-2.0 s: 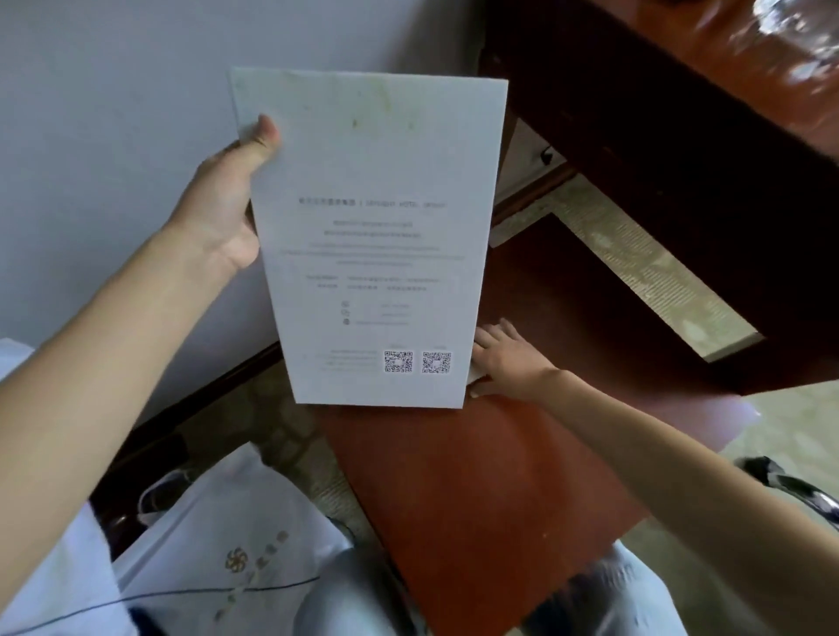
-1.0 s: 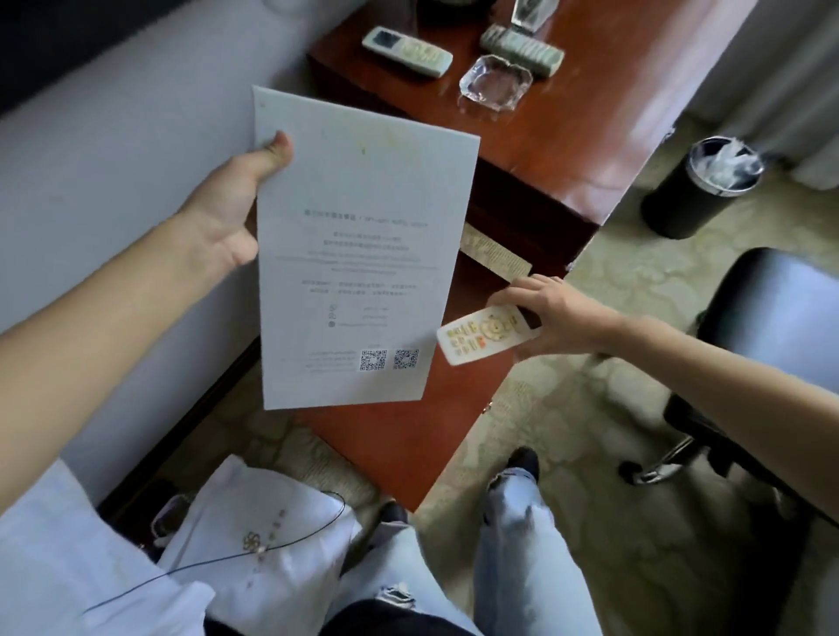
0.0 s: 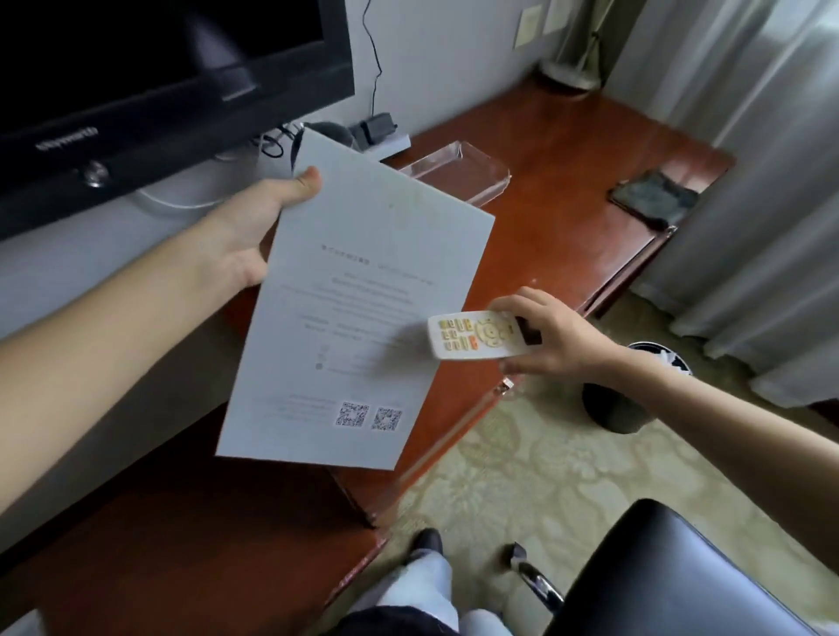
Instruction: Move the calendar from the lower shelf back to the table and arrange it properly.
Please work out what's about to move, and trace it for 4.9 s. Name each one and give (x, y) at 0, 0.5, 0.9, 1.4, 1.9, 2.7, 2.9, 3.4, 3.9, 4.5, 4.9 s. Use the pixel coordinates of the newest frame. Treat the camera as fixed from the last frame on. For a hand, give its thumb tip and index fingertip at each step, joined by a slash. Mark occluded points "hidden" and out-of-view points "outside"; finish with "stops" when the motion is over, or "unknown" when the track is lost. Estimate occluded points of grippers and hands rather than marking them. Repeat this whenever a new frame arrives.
standing desk calendar: (354, 304) (447, 207) (495, 156) (519, 70) (495, 71) (505, 84) (502, 89) (502, 93) (515, 80) (506, 94) (478, 96)
white air-conditioner remote with yellow buttons: (482, 336) (540, 229) (595, 149) (592, 93) (567, 81) (568, 172) (572, 163) stops
left hand: (323, 169)/(337, 194) (430, 72)/(452, 82) (507, 14)/(511, 34) outside outside (495, 29)/(495, 29) (497, 60)/(488, 67) (506, 52)/(502, 52) (595, 58)/(552, 14) (553, 62)/(539, 28) (514, 79)/(509, 76)
right hand: (495, 367)/(484, 309) (554, 251)/(530, 213) (612, 165)/(577, 143) (602, 109)/(586, 87) (578, 91)/(553, 85) (580, 180)/(555, 168) (578, 139)/(559, 143) (579, 50)/(553, 64) (571, 77)/(555, 67) (549, 115)/(543, 80) (544, 80)/(543, 58)

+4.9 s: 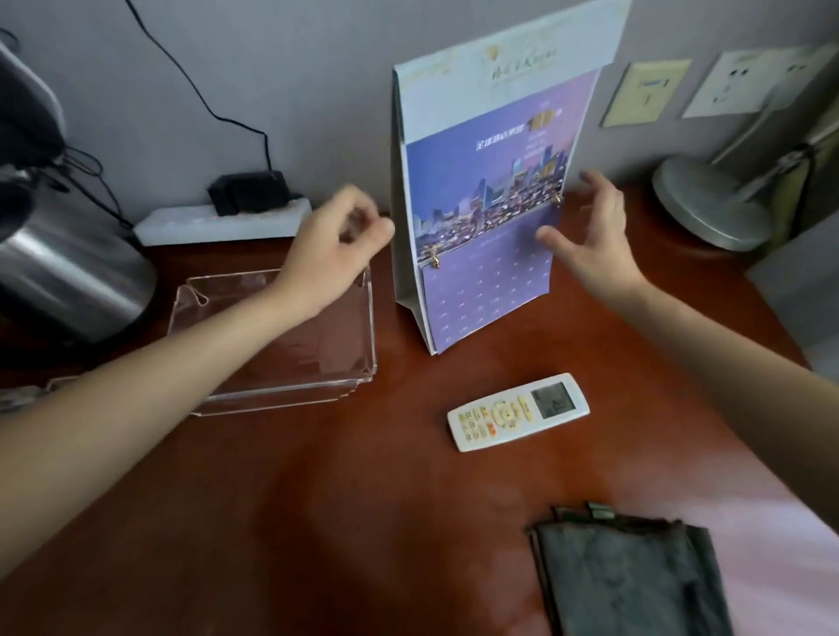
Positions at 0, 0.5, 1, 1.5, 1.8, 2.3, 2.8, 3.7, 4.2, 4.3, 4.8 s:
standing desk calendar: (492, 186) (495, 177) (462, 184) (482, 199) (485, 201) (494, 206) (494, 277) (494, 277) (494, 277) (494, 277) hidden
white air-conditioner remote with yellow buttons: (518, 412) (518, 412) (518, 412) (518, 412) (518, 412) (486, 409) (192, 409) outside outside outside outside
left hand: (396, 229)/(382, 220) (409, 255)/(423, 228) (383, 269)/(397, 235) (385, 274)/(408, 243) (391, 281)/(414, 242) (380, 293)/(386, 274) (162, 414)/(174, 399) outside outside outside outside
right hand: (537, 232)/(578, 181) (544, 263)/(574, 215) (523, 263)/(538, 242) (521, 287)/(523, 265) (531, 284)/(532, 268) (473, 449)/(446, 388) (196, 455)/(205, 380) outside outside outside outside/(34, 307)

